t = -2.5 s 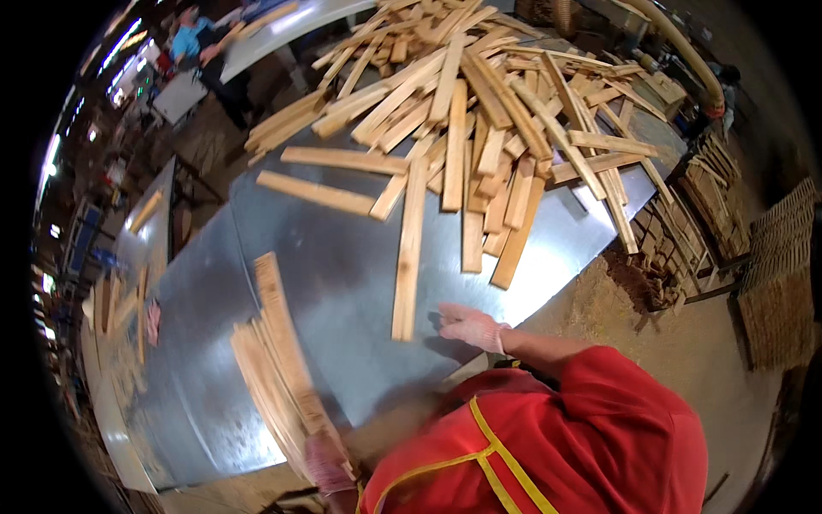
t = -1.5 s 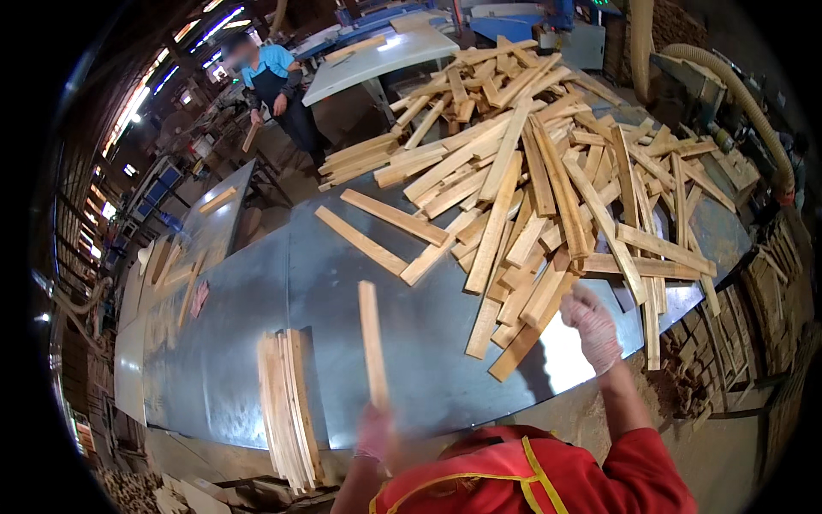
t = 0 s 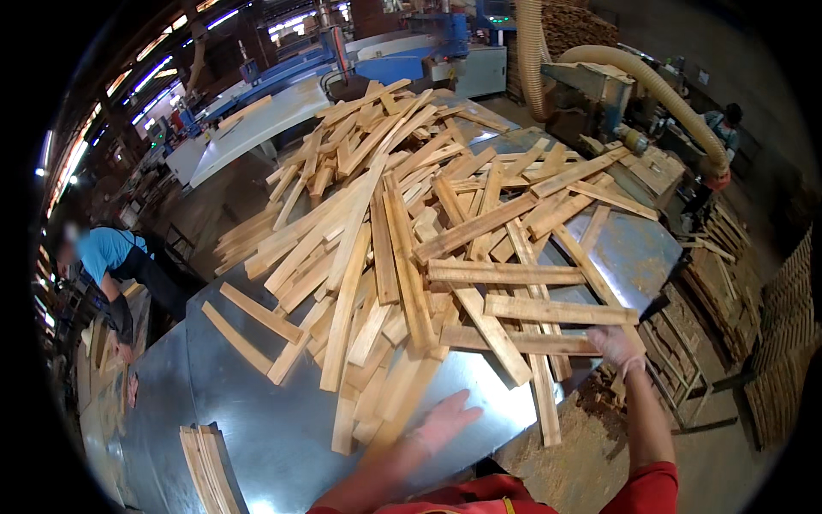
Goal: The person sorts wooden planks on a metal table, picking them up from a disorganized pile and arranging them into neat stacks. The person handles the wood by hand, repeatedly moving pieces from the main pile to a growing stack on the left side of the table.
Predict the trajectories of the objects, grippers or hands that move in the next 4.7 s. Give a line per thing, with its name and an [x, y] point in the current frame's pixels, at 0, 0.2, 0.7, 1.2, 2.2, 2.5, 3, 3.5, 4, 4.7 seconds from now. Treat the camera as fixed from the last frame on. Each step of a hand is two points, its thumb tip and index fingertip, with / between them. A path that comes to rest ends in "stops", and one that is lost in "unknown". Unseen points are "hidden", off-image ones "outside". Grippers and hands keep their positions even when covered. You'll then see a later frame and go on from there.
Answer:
brown wooden plank: [520, 342] [505, 354] [498, 326] [332, 402] [248, 463] [236, 419] [264, 447] [262, 468] hidden hidden
pale wooden plank: [483, 319] [483, 319] [499, 319] [286, 390] [263, 419] [263, 419] [278, 443] [276, 462] hidden hidden
light wooden plank: hidden hidden hidden [393, 309] [267, 397] [267, 397] [277, 433] [281, 463] hidden hidden
left hand: [475, 412]/[464, 403] [496, 381]/[491, 381] [484, 382]/[476, 378] [310, 459]/[303, 442] [272, 499]/[252, 489] [271, 457]/[243, 446] [287, 494]/[271, 476] [288, 502]/[258, 484] [289, 481]/[262, 460] [382, 367]/[357, 332]
right hand: [587, 331]/[591, 326] [586, 321]/[604, 320] [536, 336]/[555, 332] [329, 430]/[329, 422] [513, 305]/[532, 301] [490, 286]/[496, 288] [377, 425]/[384, 402] outside [494, 379]/[508, 362] [446, 318]/[457, 315]

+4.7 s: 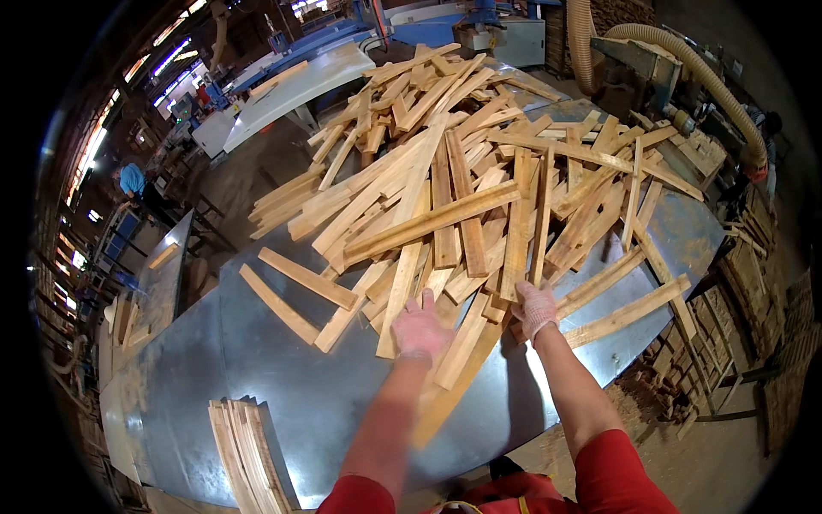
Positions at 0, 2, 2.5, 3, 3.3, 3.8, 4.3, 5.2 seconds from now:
smooth wooden plank: [464, 341] [342, 447] [333, 464] [308, 458] hidden hidden hidden hidden
yellowish wooden plank: hidden [606, 292] [437, 426] hidden hidden hidden hidden hidden
long brown plank: hidden [393, 404] [393, 404] [393, 404] [393, 404] [391, 420] [373, 429] hidden
dark-edged wooden plank: hidden hidden hidden hidden [637, 298] [623, 280] [385, 455] [283, 454]
left hand: [450, 332]/[424, 293] [352, 485]/[326, 468] [343, 486]/[345, 471] [324, 485]/[312, 478] [302, 483]/[277, 465] [390, 477]/[381, 460] [403, 496]/[389, 476] [317, 509]/[290, 501]
right hand: [522, 282]/[529, 280] [648, 350]/[644, 349] [444, 452]/[445, 432] [408, 478]/[409, 455] [590, 371]/[606, 352] [630, 318]/[640, 296] [399, 458]/[397, 442] [299, 454]/[305, 446]

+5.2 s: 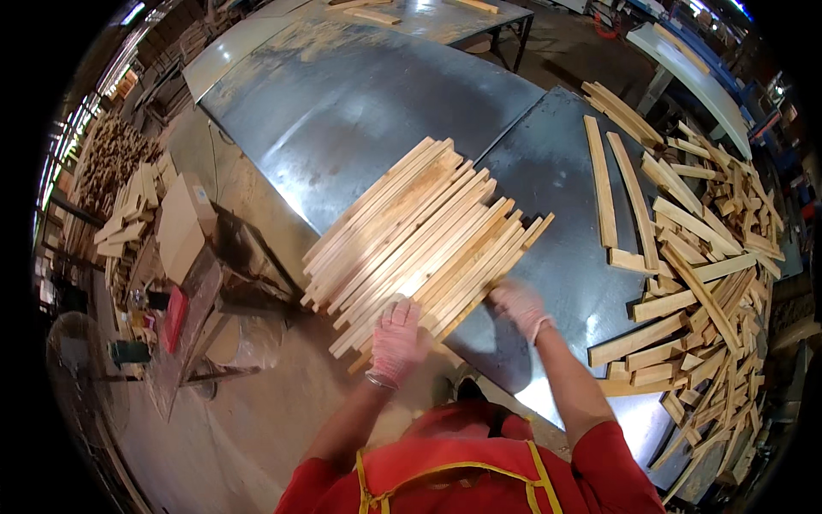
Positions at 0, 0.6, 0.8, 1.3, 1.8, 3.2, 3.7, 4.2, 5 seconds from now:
dark-edged wooden plank: [496, 278] [521, 251] [521, 251] [476, 260] [499, 229] hidden hidden hidden hidden
mottled golden plank: [700, 417] [700, 417] [700, 417] [700, 417] [700, 417] [700, 417] [700, 417] [649, 418] [647, 406]
pair of wooden planks: hidden hidden hidden hidden hidden [678, 367] [540, 299] [456, 245] hidden
left hand: [426, 337]/[413, 303] [446, 318]/[417, 286] [452, 294]/[422, 274] [409, 272]/[389, 226] [392, 301]/[381, 251] [487, 331]/[501, 301] [506, 344]/[508, 333] [420, 300]/[430, 262] [562, 415]/[579, 387]
right hand: [494, 289]/[495, 284] [507, 216]/[494, 217] [545, 249]/[537, 236] [430, 308]/[455, 288] [548, 306]/[548, 293] [647, 368]/[653, 360] [516, 406]/[517, 386] [637, 429]/[656, 417] [699, 412]/[716, 405]

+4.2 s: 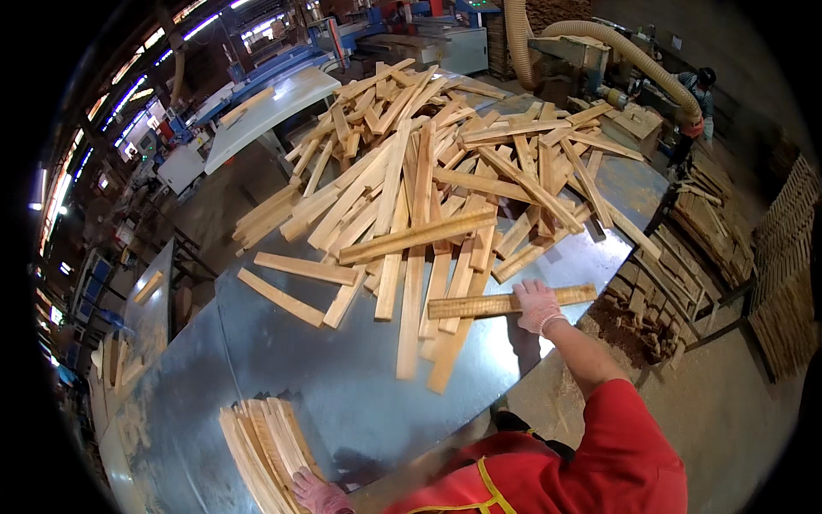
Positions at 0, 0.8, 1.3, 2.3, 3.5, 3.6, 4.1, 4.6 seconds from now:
tan wooden plank: [306, 269] [306, 269] [306, 269] [306, 269] [306, 269] [306, 269] [306, 269] [304, 299]
mottled golden plank: [511, 302] [476, 326] [379, 385] [276, 421] hidden hidden hidden hidden
bunch of wooden planks: hidden [521, 182] [493, 315] [381, 373] [314, 465] [314, 467] hidden hidden
left hand: [330, 483]/[298, 467] [460, 410]/[443, 384] [406, 451]/[387, 434] [333, 467]/[323, 461] [322, 510]/[297, 503] [324, 510]/[301, 506] outside [345, 411]/[318, 401]
right hand: [523, 313]/[517, 288] [541, 216]/[542, 189] [483, 345]/[498, 315] [395, 410]/[391, 387] [428, 418]/[415, 397] [420, 392]/[409, 375] [356, 298]/[349, 268] [366, 329]/[373, 302]

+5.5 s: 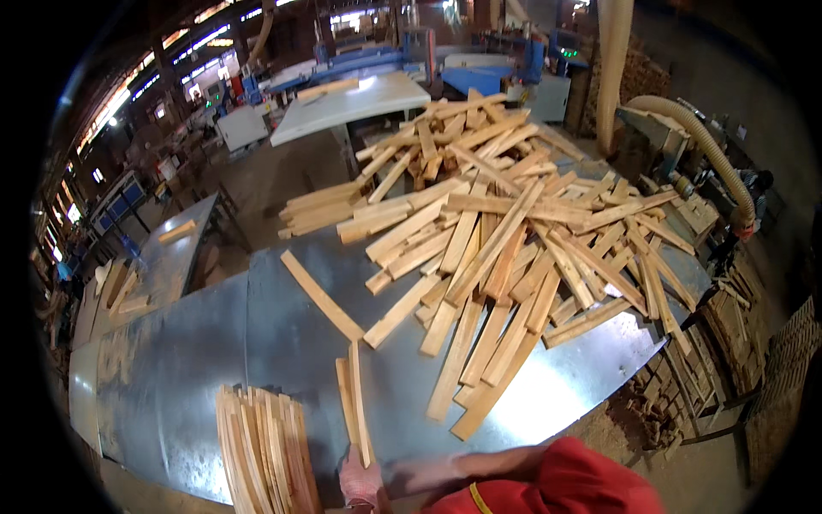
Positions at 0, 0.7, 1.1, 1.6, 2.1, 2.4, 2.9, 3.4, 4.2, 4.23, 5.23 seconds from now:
tan wooden plank: [360, 401] [376, 400] [313, 450] [312, 452] hidden hidden hidden hidden hidden hidden hidden
yellowish wooden plank: hidden hidden [489, 285] [442, 300] [413, 333] [431, 343] [346, 454] [323, 449] hidden hidden hidden
light wooden plank: hidden hidden hidden hidden [405, 352] [382, 380] [346, 452] [315, 449] hidden hidden hidden
orange-tan wooden plank: hidden hidden hidden hidden hidden hidden hidden hidden [410, 325] [416, 331] [341, 438]
left hand: [375, 464]/[349, 446] [407, 458]/[391, 442] [332, 506]/[315, 490] [381, 411]/[349, 387] [408, 376]/[390, 354] [417, 454]/[408, 433] outside/[390, 511] outside/[330, 499] [408, 398]/[407, 392] [412, 404]/[412, 398] outside
right hand: [406, 482]/[400, 473] [442, 336]/[445, 311] [435, 435]/[434, 414] [492, 307]/[495, 282] [454, 370]/[446, 337] [452, 400]/[448, 376] [377, 483]/[376, 468] [386, 435]/[384, 419] [544, 360]/[561, 328] [549, 365]/[567, 336] [397, 480]/[389, 459]

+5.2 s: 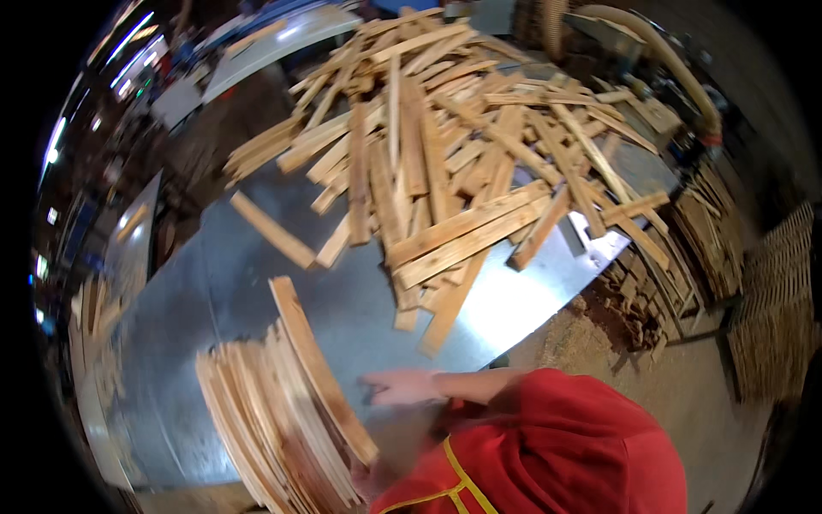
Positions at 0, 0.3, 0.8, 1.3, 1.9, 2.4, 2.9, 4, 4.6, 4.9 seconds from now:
orange-tan wooden plank: [321, 370] [324, 224] [404, 54] [404, 54] [404, 54] hidden hidden hidden hidden hidden
rough-edged wooden plank: [467, 222] [467, 222] [496, 219] [370, 321] [322, 398] hidden hidden hidden hidden hidden
golden wooden plank: [633, 208] [633, 208] [639, 219] [573, 174] [374, 331] [317, 373] [324, 371] [358, 387] [354, 358] [335, 392]
yellowish wooden plank: hidden hidden hidden hidden hidden hidden [365, 281] [282, 414] hidden hidden
left hand: [373, 451]/[364, 449] [368, 297]/[370, 285] [442, 264]/[421, 255] [395, 405]/[389, 410] [421, 362]/[401, 349] [357, 433]/[330, 421] [353, 430]/[337, 416] [299, 439]/[277, 434] [393, 419]/[364, 403] [337, 452]/[317, 443]
right hand: [380, 402]/[369, 381] [557, 289]/[556, 280] [621, 228]/[618, 230] [565, 230]/[564, 229] [467, 414]/[456, 400] [440, 230]/[462, 203] [411, 332]/[400, 298] [432, 382]/[414, 367] [372, 401]/[371, 383] [350, 412]/[342, 395]

